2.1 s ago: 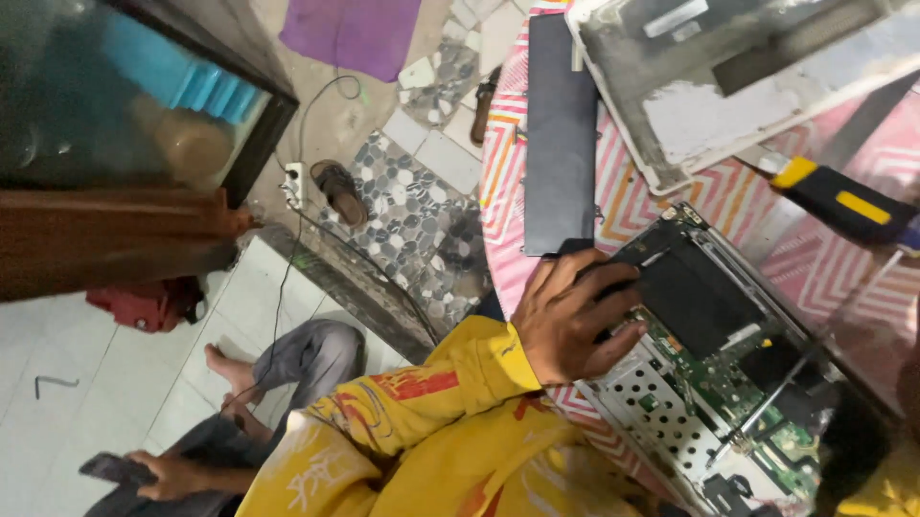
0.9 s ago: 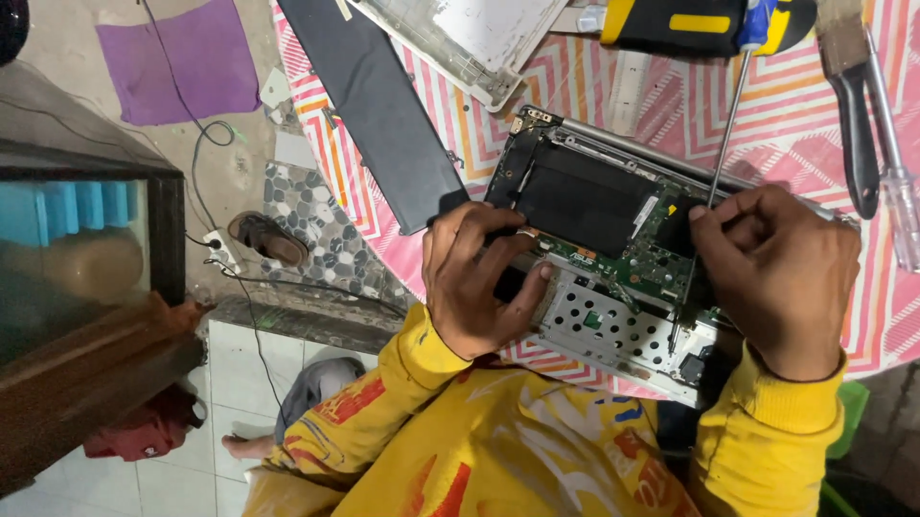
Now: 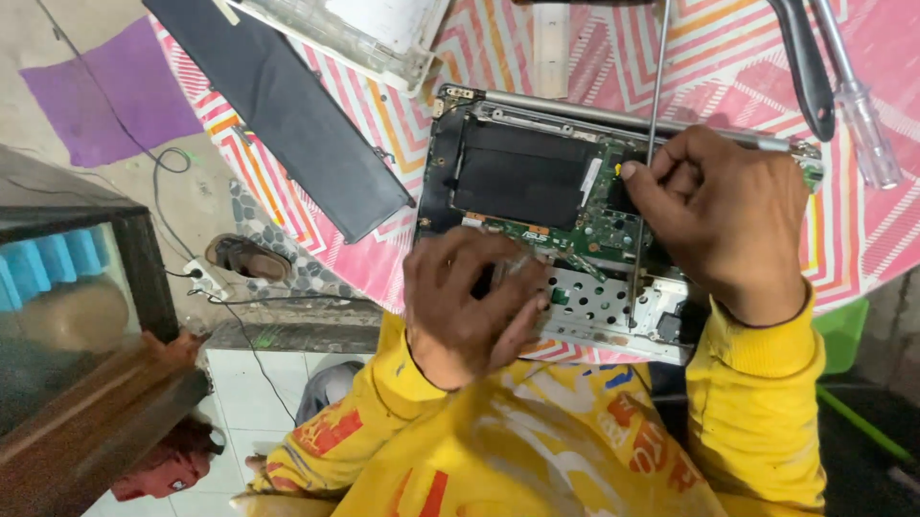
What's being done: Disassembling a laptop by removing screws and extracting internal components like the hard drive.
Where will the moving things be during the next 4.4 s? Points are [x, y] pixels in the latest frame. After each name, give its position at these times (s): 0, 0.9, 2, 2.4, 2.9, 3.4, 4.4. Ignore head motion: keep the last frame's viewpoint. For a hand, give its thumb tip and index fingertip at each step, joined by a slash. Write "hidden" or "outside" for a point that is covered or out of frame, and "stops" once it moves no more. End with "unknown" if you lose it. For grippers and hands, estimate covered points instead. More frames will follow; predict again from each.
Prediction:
long screwdriver with blue and white handle: [654, 122] [815, 166] [818, 350] [818, 337] [801, 368] [793, 343] [767, 316]
left hand: [548, 300]/[548, 265] [596, 326]/[617, 293] [623, 351]/[615, 332] [620, 346]/[611, 333] [613, 343]/[607, 330] [587, 310]/[577, 257] [561, 308]/[563, 256]
right hand: [643, 167]/[663, 191] [757, 217]/[738, 237] [902, 357]/[860, 361] [886, 344]/[856, 331] [834, 356]/[813, 361] [857, 352]/[823, 341] [752, 285]/[748, 296]

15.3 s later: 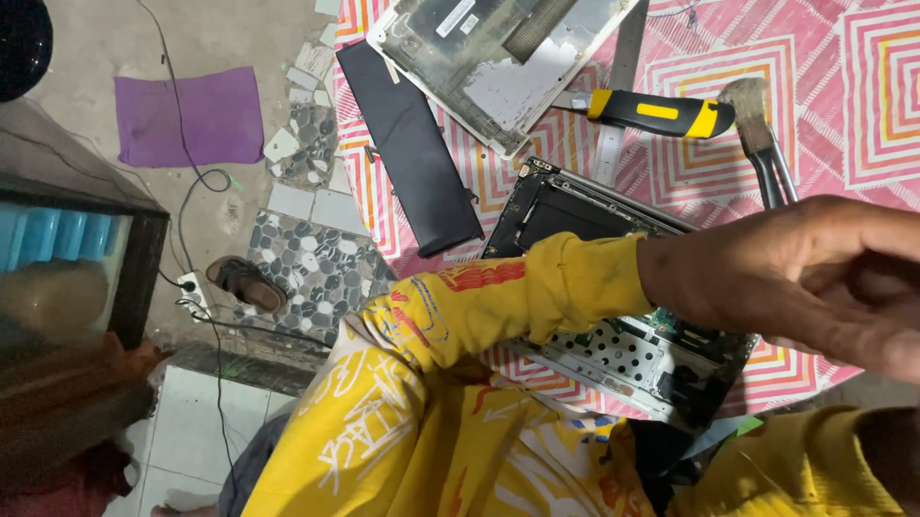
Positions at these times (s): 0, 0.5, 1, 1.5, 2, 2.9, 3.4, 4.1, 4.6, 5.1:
long screwdriver with blue and white handle: hidden hidden [825, 286] [756, 308] [770, 285] [737, 285] [750, 290] [757, 300] [784, 317] [774, 353]
left hand: [895, 361]/outside [908, 307]/outside [630, 245]/[649, 200] [595, 263]/[615, 214] [601, 265]/[630, 222] [604, 323]/[623, 266] [625, 317]/[633, 260] [627, 324]/[637, 258] [620, 308]/[634, 266] [668, 281]/[682, 255]

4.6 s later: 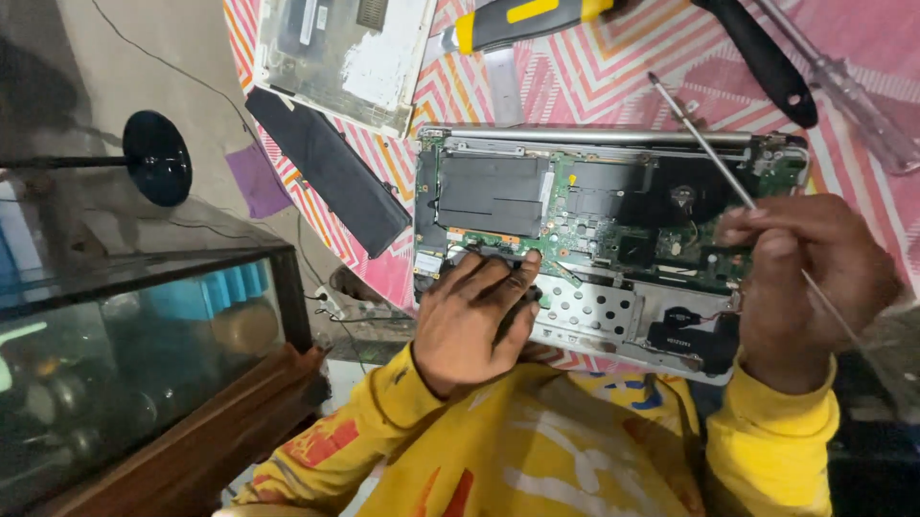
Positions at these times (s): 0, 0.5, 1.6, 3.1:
long screwdriver with blue and white handle: [793, 261] [762, 328] [693, 360] [679, 322]
left hand: [529, 306]/[536, 251] [523, 285]/[517, 255] [517, 258]/[514, 254] [511, 337]/[506, 317]
right hand: [772, 229]/[763, 219] [737, 307]/[764, 292] [668, 351]/[680, 336] [678, 310]/[673, 286]

